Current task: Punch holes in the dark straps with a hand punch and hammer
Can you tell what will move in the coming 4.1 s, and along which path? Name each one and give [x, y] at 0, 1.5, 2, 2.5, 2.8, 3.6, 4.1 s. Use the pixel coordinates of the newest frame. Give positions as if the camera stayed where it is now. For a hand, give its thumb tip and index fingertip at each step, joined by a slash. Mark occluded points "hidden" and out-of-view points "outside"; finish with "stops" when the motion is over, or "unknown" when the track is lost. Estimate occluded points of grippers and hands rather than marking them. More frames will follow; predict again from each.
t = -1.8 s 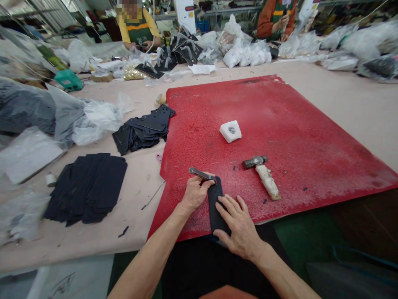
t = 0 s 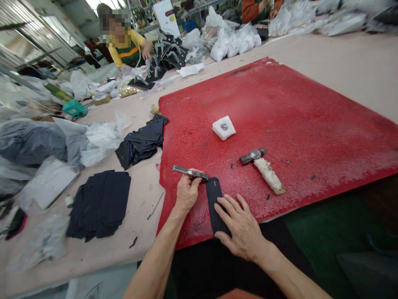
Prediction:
metal hand punch: [190, 172] [200, 176] [202, 178] [205, 179] [202, 179] [201, 179] [206, 177]
left hand: [200, 178]/[200, 173] [207, 181]/[211, 178] [209, 182]/[213, 179] [213, 183]/[216, 181] stops
right hand: [221, 231]/[215, 207] [219, 239]/[215, 205] [218, 238]/[215, 205] [219, 238]/[215, 205] [218, 237]/[215, 205] [217, 239]/[216, 204] [237, 213]/[236, 192]

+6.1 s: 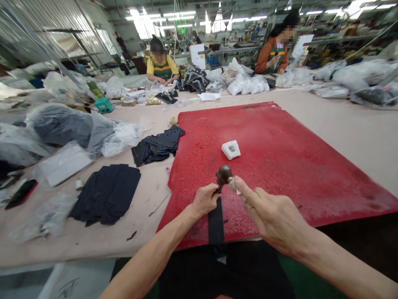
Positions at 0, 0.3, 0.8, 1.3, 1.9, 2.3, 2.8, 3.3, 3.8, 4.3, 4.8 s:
metal hand punch: [219, 189] [219, 185] [209, 183] [196, 184] [191, 183] [187, 182] [188, 183] [187, 182] [192, 183] [194, 182] [205, 170]
hammer with white wrapped handle: hidden [253, 181] [255, 189] stops
dark strap: [216, 218] [216, 218] [216, 218] [216, 218] [216, 218] [232, 206] [235, 196] [236, 194] [218, 196] stops
left hand: [219, 194]/[220, 195] [219, 194]/[219, 195] [215, 189]/[217, 189] [207, 190]/[209, 189] [203, 188]/[204, 187] [198, 185]/[200, 185] [199, 186]/[201, 185] [198, 185]/[199, 184] [203, 188]/[205, 187] [205, 186]/[207, 185] [214, 175]/[215, 175]

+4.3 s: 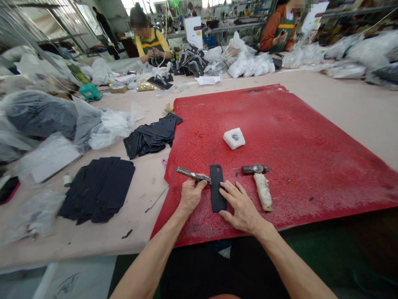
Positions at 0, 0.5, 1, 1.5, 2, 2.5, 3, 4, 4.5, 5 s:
metal hand punch: [193, 175] [205, 162] [207, 161] [209, 159] [210, 159] [212, 160] [213, 160] [218, 162] [219, 161] [213, 160]
hammer with white wrapped handle: [261, 183] [261, 183] [261, 183] [261, 183] [261, 183] [261, 183] [262, 181] [237, 150] [247, 154] [257, 174]
left hand: [206, 180]/[208, 178] [215, 168]/[217, 167] [217, 167]/[219, 166] stops
right hand: [223, 212]/[219, 191] [224, 210]/[219, 190] [226, 209]/[220, 188] [226, 208]/[221, 188] [226, 209]/[220, 188] [233, 204]/[227, 188] [258, 191]/[260, 184] [254, 155]/[242, 126] [256, 168]/[245, 144] [226, 191]/[227, 175]

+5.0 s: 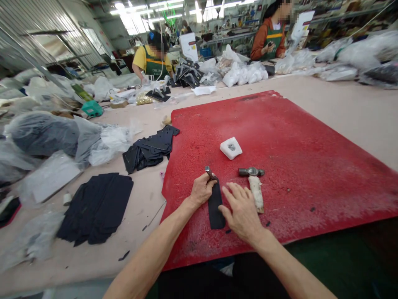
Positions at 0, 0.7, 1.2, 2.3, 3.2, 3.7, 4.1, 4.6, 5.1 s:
metal hand punch: [210, 173] [190, 182] [184, 184] [183, 185] [183, 182] stops
dark strap: [216, 204] [216, 204] [216, 220] [233, 213] [240, 203] [235, 202] [233, 201] [232, 202] [233, 196]
left hand: [215, 181]/[217, 181] [200, 187]/[202, 185] [195, 188]/[198, 188] stops
right hand: [224, 206]/[224, 189] [217, 222]/[215, 202] [214, 260]/[215, 226] [245, 228]/[246, 227] [240, 232]/[241, 221] [237, 226]/[239, 218] [234, 228]/[236, 216] [231, 230]/[232, 218] [236, 220]/[239, 214]

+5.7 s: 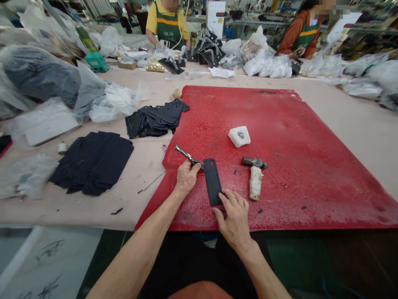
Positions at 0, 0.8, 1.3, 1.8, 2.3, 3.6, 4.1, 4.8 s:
metal hand punch: [189, 157] [199, 182] [200, 185] [201, 186] [204, 189] [216, 186] stops
hammer with white wrapped handle: [256, 175] [256, 175] [256, 175] [256, 175] [256, 175] [324, 175] [357, 217] [261, 198]
left hand: [199, 164]/[200, 165] [208, 191]/[212, 188] [210, 193]/[214, 190] [212, 193]/[215, 190] [212, 194]/[216, 191] [213, 196]/[213, 199] stops
right hand: [217, 209]/[218, 195] [214, 201]/[218, 191] [219, 201]/[218, 194] [219, 200]/[219, 196] [223, 201]/[222, 195] [306, 220]/[339, 159] unknown

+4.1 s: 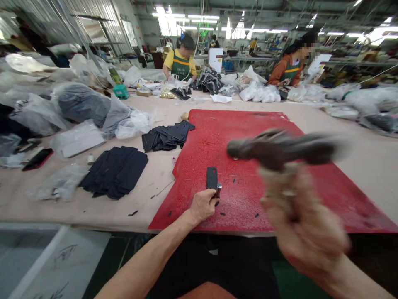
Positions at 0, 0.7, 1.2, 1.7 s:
metal hand punch: [218, 193] [219, 193] [209, 189] [193, 184]
hammer with white wrapped handle: [281, 183] [252, 195] stops
dark strap: [212, 184] [212, 184] [212, 184] [214, 205]
left hand: [216, 200]/[215, 202] [216, 200]/[214, 203] [214, 198]/[217, 196] [199, 186]/[199, 189]
right hand: [268, 204]/[290, 167] [260, 211]/[253, 188] [231, 205]/[226, 197] [223, 201]/[225, 207]

